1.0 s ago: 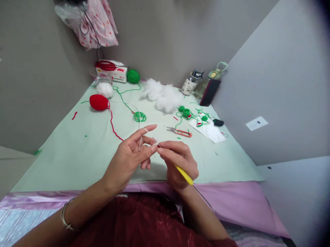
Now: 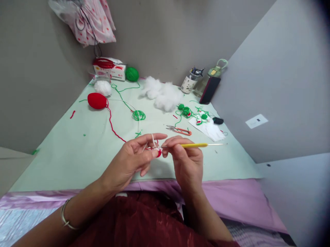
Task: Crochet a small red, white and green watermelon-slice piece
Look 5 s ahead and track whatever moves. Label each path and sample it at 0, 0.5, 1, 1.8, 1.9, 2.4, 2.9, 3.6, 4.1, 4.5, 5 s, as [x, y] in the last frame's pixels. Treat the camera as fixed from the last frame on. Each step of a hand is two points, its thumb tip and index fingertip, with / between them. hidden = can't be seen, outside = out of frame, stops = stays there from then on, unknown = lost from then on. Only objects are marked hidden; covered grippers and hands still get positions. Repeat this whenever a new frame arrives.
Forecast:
yellow-handled crochet hook: [193, 145] [193, 149] [193, 149] [189, 167] [192, 166] [198, 143] [190, 172] [197, 148] [194, 149] [190, 143] [184, 148]
white yarn strand: [144, 137] [143, 137] [143, 140] [143, 138] [142, 138] [142, 137] [140, 132] [140, 133] [143, 138] [146, 140] [141, 136]
left hand: [162, 148]/[165, 135] [162, 148]/[161, 128] [164, 148]/[163, 140] [165, 150]/[159, 130] [165, 148]/[158, 128] [163, 146]/[160, 131] [161, 150]/[153, 129] [159, 143]/[158, 131] [163, 150]/[161, 129] [163, 152]/[165, 135] [162, 146]/[157, 127]
right hand: [175, 145]/[169, 147] [173, 147]/[167, 145] [174, 145]/[168, 145] [169, 152]/[162, 150] [171, 152]/[164, 149] [183, 142]/[174, 144] [165, 156]/[158, 153] [179, 145]/[172, 148] [174, 146]/[168, 146] [175, 142]/[167, 146] [163, 146]/[157, 145]

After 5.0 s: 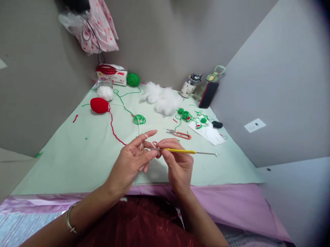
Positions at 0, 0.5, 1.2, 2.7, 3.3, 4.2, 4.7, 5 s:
yellow-handled crochet hook: [183, 152] [182, 173] [222, 168] [193, 168] [183, 154] [172, 152] [178, 151] [180, 151]
small red and white crochet piece: [158, 153] [160, 154] [224, 203] [191, 191] [179, 170] [167, 168] [172, 168] [172, 169]
green yarn strand: [139, 119] [139, 119] [139, 119] [131, 111] [141, 118] [138, 129] [138, 129] [135, 129]
white yarn strand: [141, 140] [152, 139] [162, 178] [143, 164] [119, 133] stops
left hand: [161, 150]/[157, 131] [164, 150]/[162, 136] [97, 135]/[99, 132] [150, 81]/[145, 80] [139, 111]/[140, 120] [156, 146]/[155, 148] [162, 142]/[163, 138] [162, 143]/[165, 154]
right hand: [163, 150]/[157, 148] [166, 155]/[161, 150] [224, 190]/[228, 195] [190, 180]/[186, 182] [176, 158]/[171, 161] [164, 155]/[160, 157] [167, 154]/[165, 156] [168, 155]/[165, 156]

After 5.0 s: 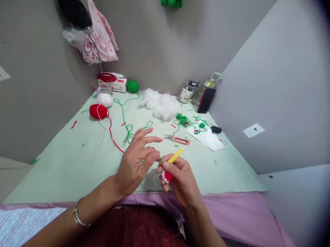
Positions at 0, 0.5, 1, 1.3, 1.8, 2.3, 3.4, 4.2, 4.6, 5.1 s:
yellow-handled crochet hook: [174, 157] [189, 161] [179, 201] [192, 169] [191, 157] [201, 163] [197, 163] [193, 168] [192, 165] [192, 177]
small red and white crochet piece: [167, 176] [166, 168] [165, 169] [163, 165] [158, 161] [160, 163] [161, 165] [161, 167] [160, 166] [157, 164]
green yarn strand: [130, 134] [131, 139] [138, 144] [137, 143] [135, 141] [135, 142] stops
left hand: [156, 149]/[160, 160] [158, 150]/[157, 142] [166, 165]/[166, 144] [164, 158]/[166, 144] [161, 157]/[162, 143] [163, 157]/[164, 144] [163, 160]/[165, 151] [164, 160]/[164, 148] [163, 159]/[162, 145] [161, 156]/[160, 143]
right hand: [162, 161]/[160, 163] [169, 160]/[168, 159] [169, 169]/[162, 164] [170, 160]/[168, 157] [181, 155]/[176, 156] [183, 158]/[176, 160] [178, 157]/[172, 156] [174, 158]/[169, 156] [173, 159]/[167, 158] [170, 165]/[166, 160]

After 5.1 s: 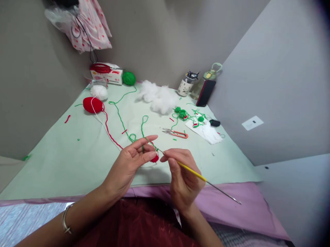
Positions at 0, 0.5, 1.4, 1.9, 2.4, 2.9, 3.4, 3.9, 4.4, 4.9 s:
yellow-handled crochet hook: [191, 171] [188, 171] [183, 185] [184, 180] [188, 160] [183, 159] [191, 150] [199, 163] [189, 188] [192, 153]
left hand: [158, 150]/[157, 137] [159, 151]/[160, 143] [159, 151]/[158, 137] [161, 156]/[156, 133] [160, 154]/[159, 138] [161, 160]/[159, 138] [159, 158]/[159, 141] [158, 158]/[159, 144] [156, 158]/[157, 141] [160, 162]/[158, 140]
right hand: [168, 158]/[163, 154] [168, 159]/[162, 156] [165, 162]/[159, 155] [161, 164]/[154, 156] [172, 155]/[166, 155] [166, 154]/[161, 154] [180, 148]/[172, 153] [179, 159]/[169, 161] [165, 169]/[156, 167] [178, 151]/[170, 156]

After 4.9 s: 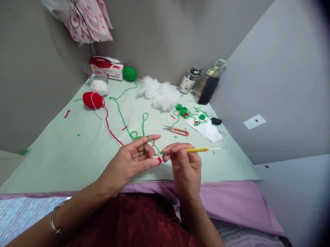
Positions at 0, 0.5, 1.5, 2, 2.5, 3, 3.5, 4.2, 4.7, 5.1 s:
yellow-handled crochet hook: [195, 150] [196, 149] [191, 181] [186, 168] [185, 154] [184, 153] [184, 154] [189, 156] [191, 160] [188, 171]
small red and white crochet piece: [158, 160] [158, 161] [154, 158] [155, 157] [156, 157] [160, 162] [160, 159] [161, 155] stops
left hand: [162, 159]/[159, 136] [162, 160]/[159, 134] [158, 156]/[153, 130] [160, 158]/[154, 131] [158, 153]/[157, 134] [151, 160]/[156, 141] [153, 149]/[159, 140] [152, 141]/[153, 133] [156, 153]/[158, 136] [159, 150]/[158, 137]
right hand: [180, 148]/[172, 153] [182, 149]/[174, 157] [167, 166]/[157, 164] [164, 159]/[157, 158] [168, 152]/[159, 154] [166, 154]/[159, 162] [166, 152]/[159, 158] [171, 148]/[163, 151] [172, 151]/[164, 150] [169, 155]/[163, 151]

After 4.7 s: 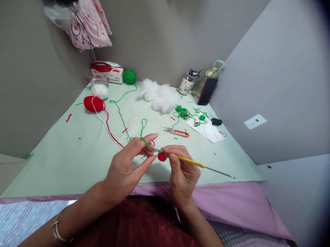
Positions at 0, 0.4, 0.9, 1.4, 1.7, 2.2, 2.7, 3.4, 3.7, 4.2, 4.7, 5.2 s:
yellow-handled crochet hook: [190, 161] [188, 172] [187, 177] [190, 171] [195, 155] [184, 172] [188, 156] [192, 150] [196, 161] [189, 185] [196, 155] [196, 156]
small red and white crochet piece: [162, 156] [162, 156] [158, 159] [155, 161] [155, 162] [155, 155] [156, 156] [153, 156] [152, 157] [151, 156] [156, 160] [154, 160]
left hand: [155, 155]/[157, 138] [158, 153]/[157, 139] [158, 155]/[158, 139] [159, 156]/[160, 141] [158, 157]/[159, 139] [162, 157]/[161, 139] [161, 157]/[163, 143] [158, 157]/[159, 142] [158, 157]/[160, 144] [155, 157]/[156, 149] [159, 157]/[159, 143] [157, 157]/[158, 142]
right hand: [171, 152]/[163, 152] [168, 157]/[163, 153] [164, 161]/[158, 156] [168, 162]/[162, 159] [179, 154]/[174, 157] [164, 159]/[159, 154] [172, 152]/[167, 153] [179, 150]/[170, 153] [177, 157]/[168, 158] [166, 168]/[158, 164] [181, 152]/[173, 154] [179, 155]/[172, 158]

